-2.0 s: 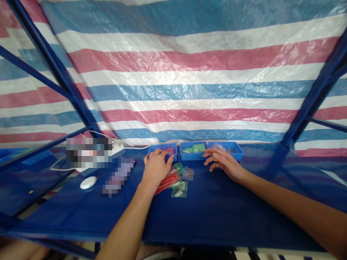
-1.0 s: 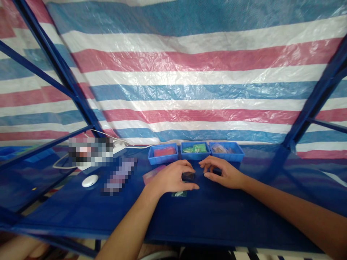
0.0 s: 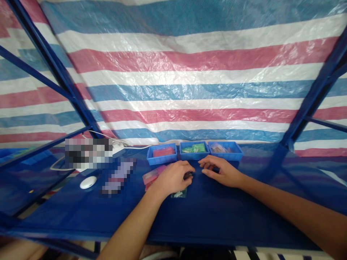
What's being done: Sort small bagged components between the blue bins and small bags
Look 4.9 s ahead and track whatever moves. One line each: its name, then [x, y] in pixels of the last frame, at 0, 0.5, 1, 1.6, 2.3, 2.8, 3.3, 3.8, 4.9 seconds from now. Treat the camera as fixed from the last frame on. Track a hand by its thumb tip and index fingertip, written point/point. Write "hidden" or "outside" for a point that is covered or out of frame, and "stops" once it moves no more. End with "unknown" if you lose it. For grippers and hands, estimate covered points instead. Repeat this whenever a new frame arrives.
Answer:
small clear bag of parts: [188, 175] [199, 168] [203, 167] [202, 171] [204, 170] [205, 170] [204, 171] [207, 172] [203, 169]
left hand: [191, 179]/[197, 175] [199, 169]/[205, 168] [203, 170]/[205, 163] [201, 174]/[203, 163] [199, 173]/[204, 161] [202, 174]/[206, 161] [202, 176]/[206, 160] [204, 176]/[207, 160] [200, 172]/[206, 157]
right hand: [205, 172]/[200, 165] [205, 170]/[202, 165] [205, 169]/[206, 166] [205, 172]/[201, 170] [205, 169]/[204, 167] [207, 172]/[205, 171] [207, 175]/[205, 173] [211, 173]/[209, 171] [204, 172]/[203, 169]

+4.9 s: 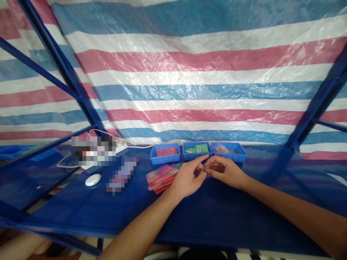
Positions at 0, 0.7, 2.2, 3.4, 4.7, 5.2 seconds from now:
small clear bag of parts: [207, 169] [211, 159] [204, 162] [222, 151] stops
small clear bag of parts: hidden hidden hidden hidden [187, 171] [199, 168]
left hand: [204, 173]/[210, 157] [210, 174]/[211, 163] [203, 164]/[206, 163] [202, 175]/[207, 173] [192, 174]/[195, 169] [197, 174]/[201, 166]
right hand: [208, 173]/[207, 169] [212, 161]/[211, 157] [211, 164]/[207, 162] [222, 150]/[222, 150] [205, 181]/[197, 176] [207, 170]/[202, 169]

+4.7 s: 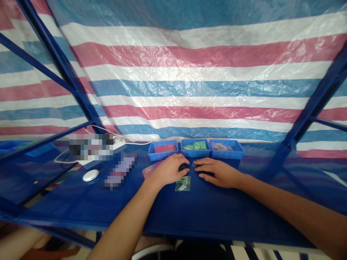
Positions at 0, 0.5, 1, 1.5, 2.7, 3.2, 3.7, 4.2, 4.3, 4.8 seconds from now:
small clear bag of parts: [184, 167] [197, 164] [199, 164] [205, 164] [203, 166] [203, 161] [206, 156] [198, 157] [199, 157] [204, 151]
left hand: [189, 169]/[192, 165] [195, 170]/[198, 162] [197, 167]/[201, 167] [201, 169]/[204, 166] [200, 172]/[202, 168] [199, 167]/[200, 159] [200, 165]/[202, 161] [198, 162]/[202, 160] [197, 162]/[201, 162] [198, 162]/[196, 151]
right hand: [203, 177]/[194, 172] [204, 166]/[200, 165] [203, 168]/[200, 159] [205, 171]/[201, 164] [203, 173]/[200, 164] [201, 168]/[199, 158] [204, 160]/[206, 155] [202, 161]/[200, 161] [203, 160]/[201, 160] [208, 154]/[206, 154]

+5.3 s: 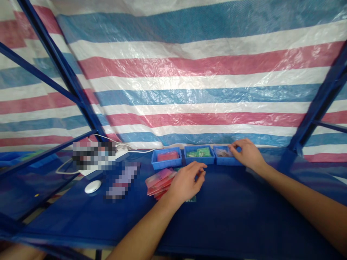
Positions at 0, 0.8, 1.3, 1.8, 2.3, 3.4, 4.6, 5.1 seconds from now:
green bag of white parts: [192, 199] [192, 199] [190, 193] [202, 181] [204, 172] [206, 172] [203, 167] [206, 171]
left hand: [204, 174]/[208, 168] [188, 169]/[191, 171] [191, 169]/[193, 171] [194, 168]/[197, 169] [205, 173]/[203, 177] [207, 176]/[207, 167] [206, 171]/[204, 177] [207, 176]/[208, 173]
right hand: [230, 147]/[232, 150] [222, 156]/[220, 155] [211, 214]/[192, 200] [211, 185]/[201, 184] [210, 175]/[208, 170] [209, 178]/[207, 171] [209, 177]/[208, 168] [210, 174]/[208, 170]

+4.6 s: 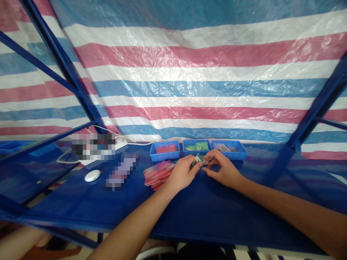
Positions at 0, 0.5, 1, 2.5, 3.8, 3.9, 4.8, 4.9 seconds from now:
green bag of white parts: [200, 160] [202, 164] [207, 158] [201, 163] [202, 144] [202, 143] [197, 147] [197, 147]
stack of red bags: [158, 176] [158, 176] [158, 176] [158, 176] [158, 176] [158, 176] [158, 176] [169, 180]
left hand: [203, 163]/[200, 169] [203, 168]/[204, 165] [203, 163]/[199, 161] [205, 169]/[201, 159] [202, 164]/[204, 156] [200, 161]/[201, 155] [191, 159]/[193, 153] [184, 158]/[183, 157]
right hand: [205, 169]/[205, 160] [206, 167]/[205, 162] [208, 161]/[210, 158] [206, 171]/[206, 163] [207, 161]/[205, 143] [206, 160]/[205, 142] [205, 162]/[200, 146] [206, 162]/[200, 147]

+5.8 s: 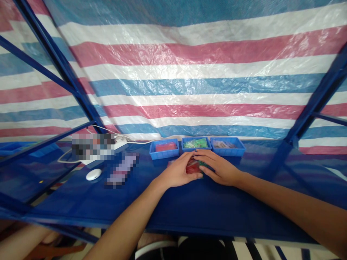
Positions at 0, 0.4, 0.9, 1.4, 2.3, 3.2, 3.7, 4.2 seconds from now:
stack of red bags: [191, 167] [189, 173] [190, 172] [193, 173] stops
translucent red bag: hidden hidden [191, 162] [196, 159] [201, 154] [199, 152] [202, 151] [198, 150]
small green bag: [203, 167] [200, 178] [201, 176] stops
left hand: [202, 176]/[200, 152] [195, 162]/[198, 154] [187, 162]/[194, 153] [196, 160]/[198, 150] [197, 158]/[196, 155] [200, 161]/[201, 156] [198, 158]/[199, 155] [203, 163]/[204, 153]
right hand: [204, 169]/[194, 158] [204, 170]/[197, 169] [204, 169]/[195, 164] [206, 162]/[202, 160] [211, 156]/[209, 148] [206, 166]/[200, 159] [208, 156]/[208, 146] [208, 158]/[205, 154]

